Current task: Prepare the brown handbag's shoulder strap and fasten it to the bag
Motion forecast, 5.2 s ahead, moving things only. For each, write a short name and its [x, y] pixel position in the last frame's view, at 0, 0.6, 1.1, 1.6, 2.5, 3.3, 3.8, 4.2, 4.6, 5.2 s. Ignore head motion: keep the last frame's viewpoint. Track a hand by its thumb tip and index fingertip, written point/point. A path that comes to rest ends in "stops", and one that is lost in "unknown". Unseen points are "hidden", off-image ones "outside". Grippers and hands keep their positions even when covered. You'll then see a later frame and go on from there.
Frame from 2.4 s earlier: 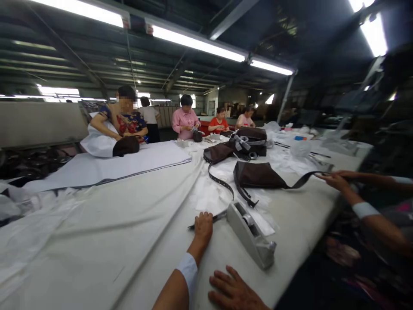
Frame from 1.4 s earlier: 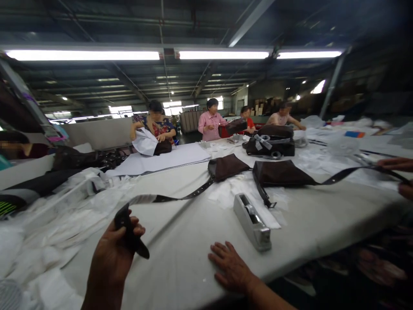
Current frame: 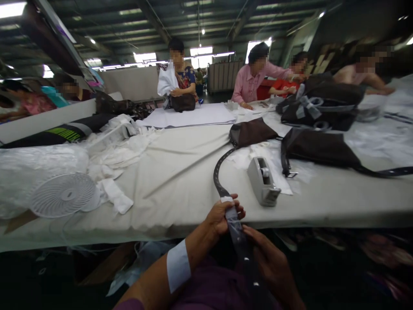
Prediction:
long translucent strap sleeve: [232, 219] [246, 215] [250, 215] [247, 211] [241, 202] [241, 205] [244, 218] [243, 214] [246, 210] [245, 204]
left hand: [235, 203]/[235, 196] [250, 192]/[248, 189] [248, 180]/[250, 187] [241, 167]/[258, 183] [238, 197]/[242, 201] [239, 194]/[242, 196] [232, 196]/[236, 200] [235, 195]/[238, 194] [238, 198]/[242, 199] [238, 189]/[241, 192]
right hand: [253, 246]/[247, 233] [245, 220]/[248, 231] [252, 223]/[253, 237] [247, 210]/[242, 212] [240, 202]/[238, 210] [241, 208]/[239, 216] [242, 203]/[239, 207] [238, 201]/[238, 205] [240, 203]/[240, 205] [238, 198]/[242, 207]

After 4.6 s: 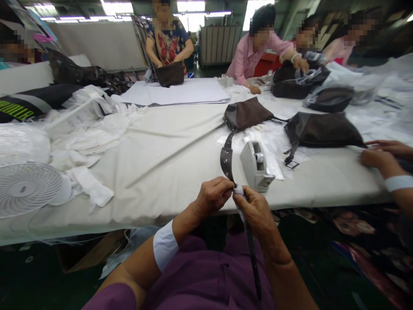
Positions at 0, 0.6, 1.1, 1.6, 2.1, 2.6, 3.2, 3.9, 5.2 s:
brown handbag with long strap: [247, 114] [252, 112] [252, 112] [251, 113] [250, 114] [251, 114] [252, 115] [252, 113] [247, 51]
long translucent strap sleeve: [241, 202] [237, 194] [226, 200] [231, 202] [236, 199] [238, 211] [245, 209] [242, 213] [242, 96]
left hand: [232, 190]/[236, 191] [232, 179]/[236, 182] [222, 177]/[225, 179] [222, 185]/[228, 185] [230, 190]/[236, 188] [249, 177]/[252, 180] [251, 176]/[256, 174] [245, 170]/[250, 168] [232, 151]/[230, 149]
right hand: [234, 195]/[233, 196] [232, 189]/[235, 198] [231, 187]/[231, 179] [237, 189]/[235, 192] [235, 193]/[241, 179] [249, 192]/[244, 194] [243, 206]/[238, 212] [261, 198]/[240, 199] [241, 176]/[240, 173]

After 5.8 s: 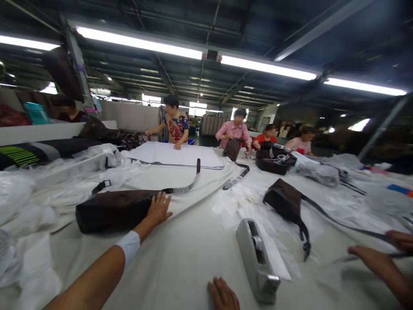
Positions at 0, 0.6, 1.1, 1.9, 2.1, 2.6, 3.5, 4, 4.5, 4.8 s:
brown handbag with long strap: [116, 211] [106, 205] [97, 219] [155, 269] [157, 270] [122, 287] [102, 261] [159, 213] [147, 225] [155, 223]
left hand: [171, 216]/[172, 201] [156, 198]/[157, 196] [148, 209]/[149, 211] outside outside outside outside/[118, 289] [136, 220]/[149, 215] [50, 258]/[95, 217] [80, 246]/[74, 227]

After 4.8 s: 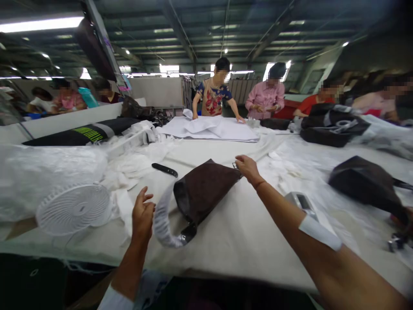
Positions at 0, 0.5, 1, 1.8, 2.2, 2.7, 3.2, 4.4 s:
brown handbag with long strap: [204, 189] [206, 196] [196, 203] [200, 210] [195, 209] stops
small translucent plastic sleeve: hidden hidden hidden hidden hidden [267, 190] [266, 180] [286, 255]
right hand: [236, 162]/[235, 159] [241, 176]/[242, 179] [238, 200]/[239, 199] [255, 230]/[251, 237] [266, 229]/[261, 226] [269, 194]/[266, 197] [275, 176]/[272, 178] [294, 256]/[304, 265]

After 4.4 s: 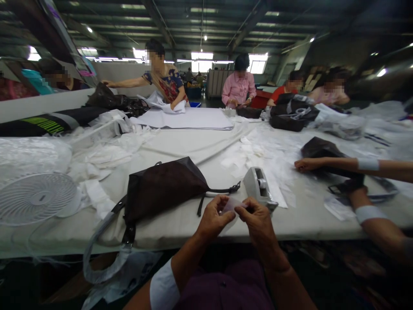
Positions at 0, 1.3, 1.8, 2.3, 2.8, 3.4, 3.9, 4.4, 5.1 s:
small translucent plastic sleeve: [231, 207] [236, 205] [236, 206] [232, 206] [239, 227] hidden hidden hidden [217, 224]
left hand: [236, 214]/[233, 203] [238, 208]/[229, 212] [239, 208]/[229, 214] [234, 206]/[227, 212] [227, 217]/[226, 214] [210, 202]/[206, 204] unknown
right hand: [236, 206]/[243, 212] [259, 218]/[255, 208] [240, 207]/[240, 203] [236, 207]/[237, 207] [241, 213]/[240, 217] [224, 221]/[219, 222] [220, 222]/[215, 219] [217, 219]/[213, 217] [216, 214]/[216, 216]

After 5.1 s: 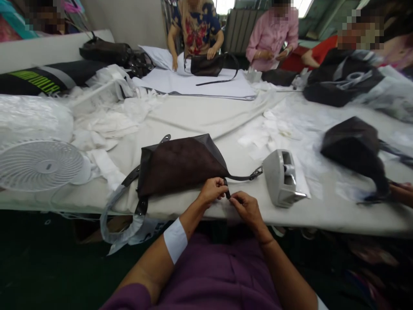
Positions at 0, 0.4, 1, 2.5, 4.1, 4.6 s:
small translucent plastic sleeve: [231, 209] [227, 210] [226, 208] [227, 196] [228, 191] [227, 186]
left hand: [228, 189]/[223, 188] [227, 190]/[222, 189] [227, 189]/[222, 189] [228, 189]/[222, 188] [230, 176]/[224, 180] [226, 174]/[222, 177]
right hand: [231, 199]/[230, 201] [229, 199]/[228, 201] [230, 199]/[229, 202] [226, 188]/[228, 188] unknown

